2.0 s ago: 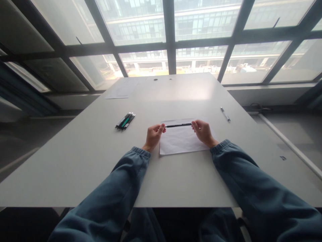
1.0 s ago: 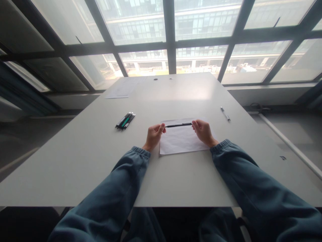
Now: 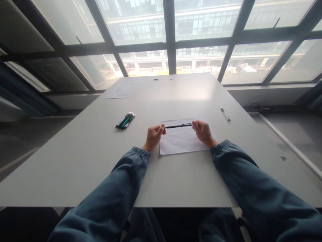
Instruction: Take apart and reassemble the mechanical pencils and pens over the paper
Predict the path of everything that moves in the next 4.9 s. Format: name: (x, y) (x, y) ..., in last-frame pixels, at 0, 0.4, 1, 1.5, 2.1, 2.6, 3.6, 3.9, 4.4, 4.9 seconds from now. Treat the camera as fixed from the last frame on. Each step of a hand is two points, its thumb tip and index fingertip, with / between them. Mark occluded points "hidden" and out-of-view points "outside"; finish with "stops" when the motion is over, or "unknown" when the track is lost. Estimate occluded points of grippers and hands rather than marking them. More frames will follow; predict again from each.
left hand: (165, 124)/(165, 134) (165, 124)/(165, 134) (165, 124)/(165, 134) (164, 124)/(165, 134) (166, 125)/(167, 129) (166, 125)/(166, 129) (168, 127)/(167, 125) (167, 126)/(167, 126) (166, 125)/(167, 130) (166, 125)/(166, 132)
right hand: (192, 121)/(195, 130) (192, 121)/(195, 131) (192, 122)/(196, 131) (192, 122)/(196, 131) (191, 122)/(193, 130) (191, 122)/(192, 128) (187, 124)/(187, 124) (188, 123)/(188, 127) (188, 123)/(189, 130) (187, 124)/(188, 130)

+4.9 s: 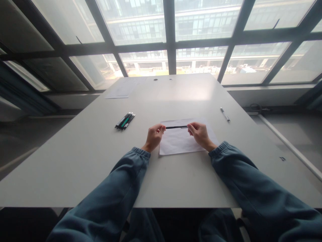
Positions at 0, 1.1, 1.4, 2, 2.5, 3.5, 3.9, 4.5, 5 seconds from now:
left hand: (166, 126)/(165, 132) (164, 124)/(163, 135) (162, 124)/(166, 129) (167, 127)/(167, 126) (167, 126)/(166, 128) (164, 125)/(167, 125) (169, 128)/(167, 124) (168, 127)/(167, 126) (168, 127)/(167, 129)

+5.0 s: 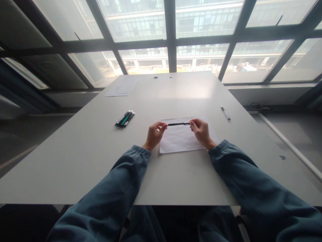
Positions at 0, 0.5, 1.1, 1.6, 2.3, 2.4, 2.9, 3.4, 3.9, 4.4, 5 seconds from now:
black pen barrel: (179, 124) (179, 125) (179, 125) (179, 124) (179, 123) (179, 123) (183, 120) (184, 119) (183, 122) (181, 124) (184, 122)
thin ink refill: hidden hidden hidden hidden hidden hidden (168, 120) (169, 119) (170, 122) (168, 127) (170, 125)
left hand: (168, 125)/(167, 127) (167, 124)/(167, 130) (166, 123)/(165, 134) (160, 121)/(165, 132) (167, 125)/(167, 124) (167, 124)/(167, 124) (160, 121)/(162, 127) (164, 127)/(167, 126) (165, 132)/(169, 128) (170, 129)/(170, 124) (167, 126)/(170, 126)

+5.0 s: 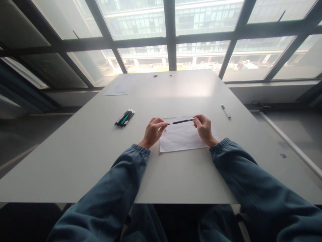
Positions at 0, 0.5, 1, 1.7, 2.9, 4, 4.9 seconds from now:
black pen barrel: (184, 121) (192, 116) (182, 123) (180, 125) stops
thin ink refill: (170, 124) (163, 117) (176, 130) (178, 134) (185, 132) stops
left hand: (167, 125)/(169, 125) (159, 120)/(161, 120) (172, 131)/(173, 132) (173, 135)/(174, 136) (173, 135)/(173, 136) (173, 136)/(173, 137) (169, 131)/(169, 133)
right hand: (195, 118)/(193, 119) (203, 116)/(201, 116) (190, 122)/(189, 120) (186, 127)/(182, 126) (192, 129)/(190, 132) (191, 132)/(189, 133) (193, 128)/(191, 130)

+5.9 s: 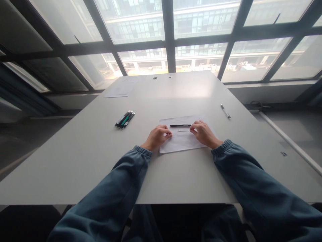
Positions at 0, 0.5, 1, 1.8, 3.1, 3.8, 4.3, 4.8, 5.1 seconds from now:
thin ink refill: (185, 131) (183, 131) (180, 131) stops
left hand: (172, 135)/(172, 136) (172, 131)/(171, 132) (172, 131)/(172, 133) (173, 132)/(173, 134) (166, 130)/(166, 128) (173, 129)/(172, 128) (174, 130)/(173, 129) (174, 131)/(174, 130) (176, 132)/(175, 131)

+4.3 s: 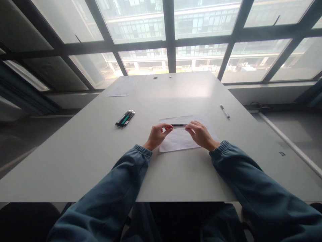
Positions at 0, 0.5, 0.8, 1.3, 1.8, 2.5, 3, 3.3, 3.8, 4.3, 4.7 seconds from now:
black pen barrel: (180, 125) (180, 125) (180, 125) (180, 125) (180, 125) (180, 125) (180, 127) (183, 127) (183, 127) (189, 122) (187, 124)
thin ink refill: (179, 128) (179, 129) (179, 130) (179, 132) (179, 132) (178, 131) (169, 123) (170, 123) (169, 122) (169, 122) (171, 125)
left hand: (174, 129)/(173, 128) (174, 130)/(174, 129) (175, 131)/(175, 130) (176, 134)/(176, 133) (175, 135)/(176, 133) (174, 132)/(174, 133) (165, 125)/(165, 126) stops
right hand: (187, 128)/(185, 131) (187, 129)/(185, 132) (186, 129)/(185, 133) (184, 131)/(184, 135) (185, 131)/(184, 135) (184, 131)/(182, 132) (187, 132)/(183, 127) (188, 130)/(186, 126) (189, 128)/(188, 129) (195, 123)/(193, 124) (193, 124)/(191, 125)

